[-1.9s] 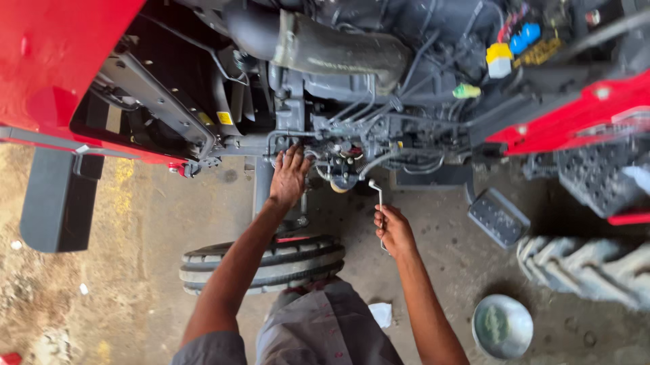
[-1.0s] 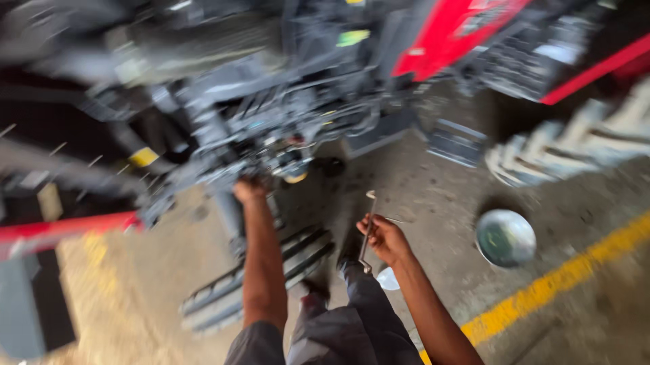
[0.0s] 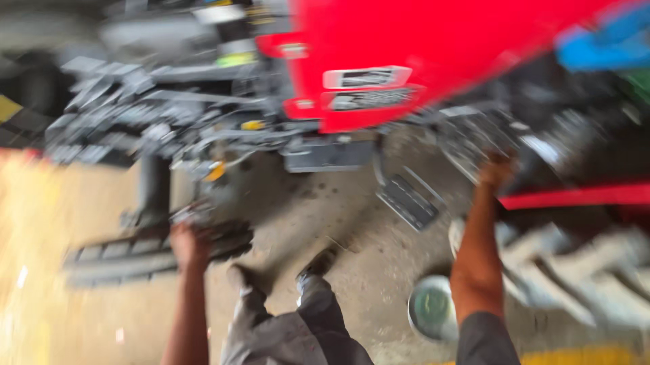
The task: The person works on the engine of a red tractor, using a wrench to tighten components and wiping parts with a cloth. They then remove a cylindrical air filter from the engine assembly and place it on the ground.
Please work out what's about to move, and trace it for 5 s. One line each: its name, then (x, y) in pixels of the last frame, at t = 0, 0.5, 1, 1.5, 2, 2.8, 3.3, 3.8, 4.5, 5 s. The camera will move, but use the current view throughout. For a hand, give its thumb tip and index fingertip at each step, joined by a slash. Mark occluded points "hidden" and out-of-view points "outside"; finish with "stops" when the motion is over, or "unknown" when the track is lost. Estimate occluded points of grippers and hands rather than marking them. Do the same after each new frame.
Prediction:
silver offset ring wrench: (428, 207) (481, 149) hidden hidden hidden hidden hidden hidden hidden hidden
black primer pump knob: hidden (199, 205) hidden hidden hidden hidden hidden (139, 128) (143, 132) (145, 128)
left hand: (187, 220)/(191, 225) (204, 200)/(207, 202) (163, 129)/(163, 126) (165, 128)/(155, 125) (168, 126)/(161, 131) (152, 124)/(152, 137) (82, 144)/(84, 133) (85, 143)/(86, 134) (93, 144)/(95, 134) (90, 143)/(92, 132)
right hand: (494, 140)/(514, 133) (335, 184)/(329, 183) (157, 148)/(161, 145) (174, 153)/(174, 153) (187, 148)/(186, 149) (165, 134)/(168, 134) (142, 132)/(158, 127) (132, 129)/(149, 126) (129, 128)/(153, 130) (132, 125)/(153, 130)

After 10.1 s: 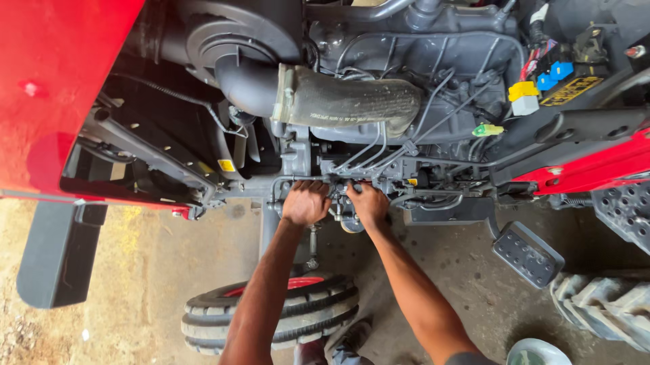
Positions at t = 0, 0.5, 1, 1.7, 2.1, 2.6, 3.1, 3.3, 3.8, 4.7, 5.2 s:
left hand: (329, 200)/(325, 191) (329, 198)/(325, 192) (330, 201)/(327, 191) (329, 199)/(325, 190) (330, 204)/(329, 191) (328, 200)/(324, 194) (330, 200)/(326, 192) (329, 198)/(325, 191) (326, 202)/(323, 195) outside (184, 360)/(178, 348)

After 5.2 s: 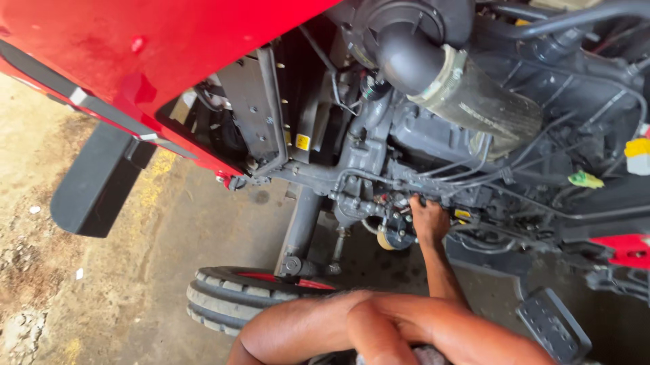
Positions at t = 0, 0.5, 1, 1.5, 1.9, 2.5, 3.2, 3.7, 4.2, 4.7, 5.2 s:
left hand: (344, 305)/(357, 288) outside (380, 200)/(378, 193) (380, 197)/(379, 191) (380, 199)/(379, 192) (379, 194)/(379, 188) (380, 193)/(378, 187) (380, 195)/(380, 189) (386, 182)/(384, 183) stops

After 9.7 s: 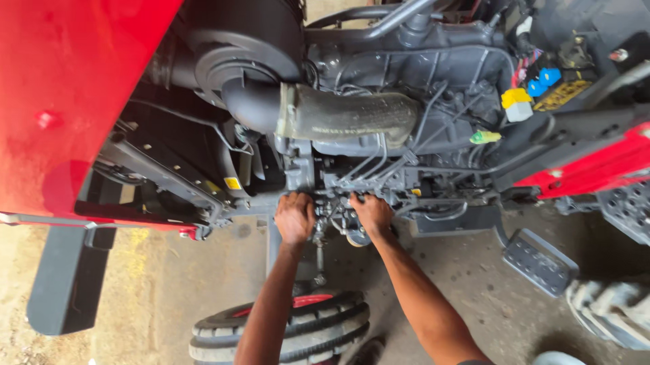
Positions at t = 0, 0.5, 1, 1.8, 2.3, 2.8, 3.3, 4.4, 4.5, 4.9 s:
black primer pump knob: (361, 199) (360, 199) (362, 198) (360, 197) (361, 198) (362, 203) (361, 198) (354, 209) stops
right hand: (351, 195)/(362, 199) (353, 195)/(363, 200) (354, 194)/(363, 197) (353, 193)/(362, 197) (354, 197)/(364, 200) (354, 198)/(364, 201) (352, 195)/(363, 197) (362, 205)/(362, 196) stops

